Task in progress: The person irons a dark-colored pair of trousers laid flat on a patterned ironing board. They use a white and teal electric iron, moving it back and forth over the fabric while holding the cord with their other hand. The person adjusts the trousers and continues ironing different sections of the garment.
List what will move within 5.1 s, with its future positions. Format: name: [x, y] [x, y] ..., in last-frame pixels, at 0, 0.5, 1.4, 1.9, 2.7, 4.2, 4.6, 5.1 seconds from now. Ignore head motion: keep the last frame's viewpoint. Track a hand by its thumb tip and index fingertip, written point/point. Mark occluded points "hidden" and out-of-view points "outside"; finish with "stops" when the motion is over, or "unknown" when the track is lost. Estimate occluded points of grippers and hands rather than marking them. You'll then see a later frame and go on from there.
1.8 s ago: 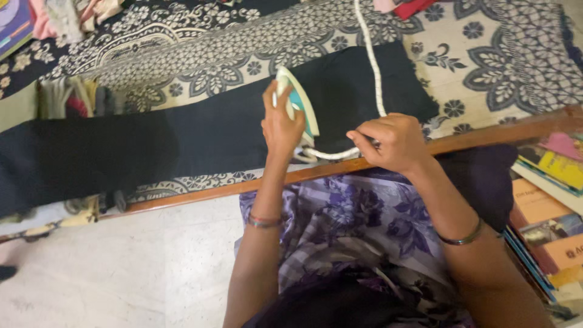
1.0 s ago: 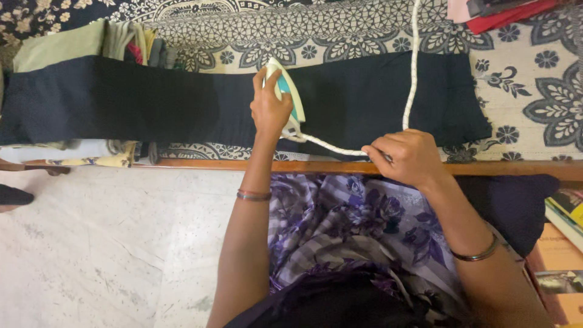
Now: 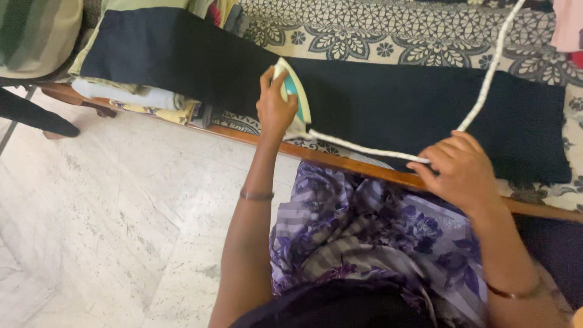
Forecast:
white and teal electric iron: [291, 97] [277, 96] [275, 96] [281, 87] [321, 91] [363, 93] [376, 102] [401, 118]
left hand: [291, 96]/[286, 72] [274, 94]/[270, 71] [270, 95]/[266, 71] [277, 82]/[274, 60] [316, 95]/[320, 71] [361, 93]/[366, 68] [371, 105]/[379, 82] [394, 125]/[409, 100]
right hand: [411, 166]/[425, 160] [423, 169]/[434, 158] [421, 168]/[428, 164] [422, 170]/[430, 168] [449, 186]/[451, 180] [442, 178]/[453, 179] stops

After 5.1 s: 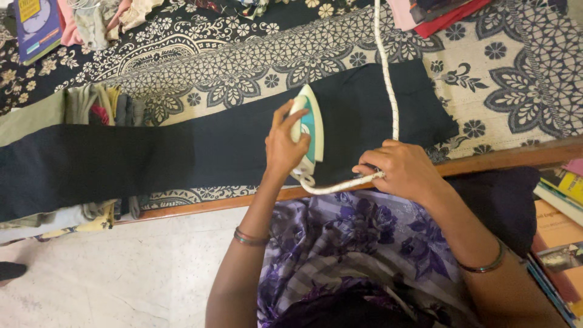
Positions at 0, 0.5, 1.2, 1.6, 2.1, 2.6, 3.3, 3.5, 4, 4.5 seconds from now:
white and teal electric iron: [308, 128] [313, 126] [315, 117] [319, 118] [319, 116] [322, 115] [352, 121] [358, 107] [373, 102] [401, 101]
left hand: [305, 136]/[306, 110] [312, 139]/[312, 113] [316, 123]/[315, 99] [319, 126]/[319, 101] [320, 121]/[320, 98] [322, 123]/[322, 99] [353, 129]/[357, 104] [358, 112]/[362, 86] [376, 107]/[379, 82] [403, 112]/[408, 86]
right hand: [357, 172]/[367, 167] [358, 172]/[371, 167] [362, 172]/[367, 167] [357, 173]/[369, 170] [356, 174]/[368, 169] [356, 172]/[368, 168] [372, 160]/[381, 160] [378, 155]/[384, 154] [386, 150]/[397, 153] [391, 151]/[403, 153]

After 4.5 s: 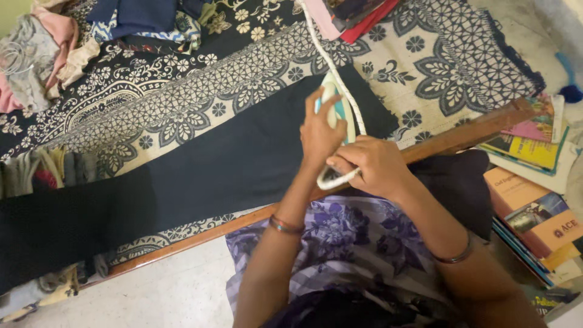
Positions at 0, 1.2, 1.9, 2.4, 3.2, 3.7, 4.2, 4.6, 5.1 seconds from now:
white and teal electric iron: [336, 111] [337, 90] [337, 78] [321, 99] [313, 112] [309, 111] [339, 93] [360, 95] hidden
left hand: [341, 121]/[339, 96] [340, 93]/[338, 69] [340, 79]/[340, 56] [323, 105]/[322, 82] [320, 116]/[319, 91] [139, 248]/[136, 244] outside outside outside
right hand: [331, 162]/[343, 162] [336, 157]/[347, 156] [338, 156]/[345, 154] [338, 147]/[348, 149] [318, 148]/[321, 98] [312, 135]/[310, 103] [348, 109]/[348, 103] [368, 110]/[369, 104] unknown

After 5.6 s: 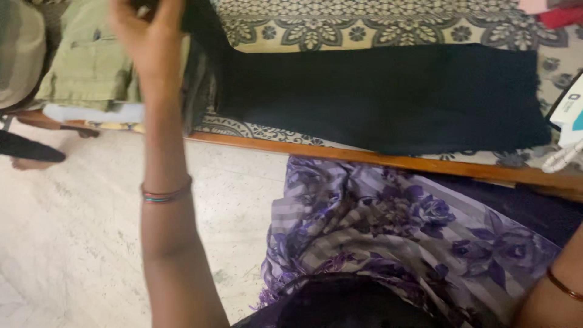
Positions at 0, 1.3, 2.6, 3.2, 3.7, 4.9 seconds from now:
white and teal electric iron: hidden outside outside [483, 112] [422, 116] [371, 106]
dark navy trousers: [319, 93] [398, 96] [397, 97] [404, 102] stops
left hand: outside [282, 118]/[293, 92] [250, 115]/[242, 92] [249, 122]/[241, 95] [308, 84]/[291, 60] [366, 102]/[363, 71]

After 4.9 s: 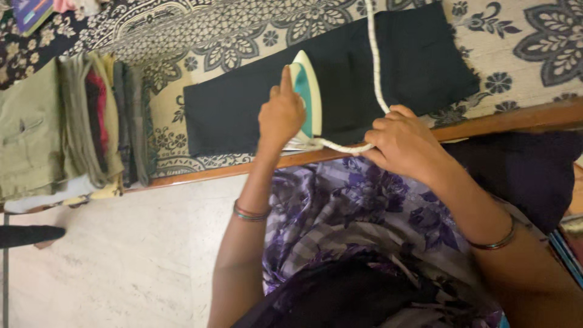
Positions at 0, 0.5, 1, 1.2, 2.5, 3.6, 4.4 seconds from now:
white and teal electric iron: [302, 98] [268, 94] [253, 98] [250, 109] [230, 120] [202, 124] [182, 120]
left hand: [296, 96]/[282, 68] [261, 84]/[245, 63] [245, 90]/[229, 68] [242, 101]/[226, 78] [219, 113]/[202, 95] [190, 118]/[171, 101] [166, 112]/[147, 99]
right hand: [365, 152]/[376, 148] [351, 157]/[364, 146] [350, 161]/[360, 147] [351, 152]/[361, 140] [325, 152]/[335, 144] [323, 145]/[327, 130] [308, 160]/[323, 152]

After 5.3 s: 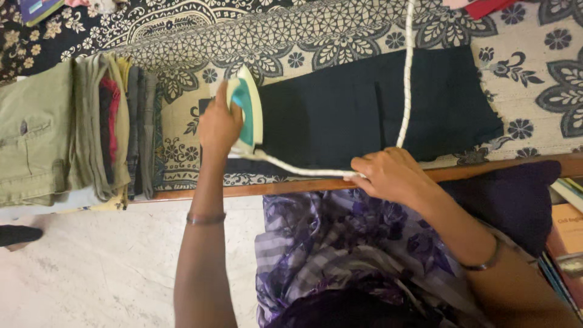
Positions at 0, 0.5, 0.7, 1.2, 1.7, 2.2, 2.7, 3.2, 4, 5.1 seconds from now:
white and teal electric iron: [244, 111] [269, 126] [271, 106] [295, 103] [318, 106] [331, 106] [332, 103] [331, 95] [295, 103] [234, 123]
left hand: [235, 104]/[223, 81] [260, 119]/[250, 95] [264, 98]/[250, 75] [291, 96]/[279, 72] [313, 100]/[304, 72] [326, 101]/[316, 72] [327, 97]/[318, 69] [326, 90]/[317, 62] [289, 95]/[278, 70] [223, 115]/[208, 95]
right hand: [350, 178]/[366, 174] [355, 181]/[363, 173] [353, 174]/[362, 166] [355, 168]/[370, 170] [360, 172]/[374, 173] [362, 174]/[375, 174] [361, 174]/[374, 173] [360, 172]/[371, 169] [357, 171]/[370, 170] [330, 181]/[349, 176]

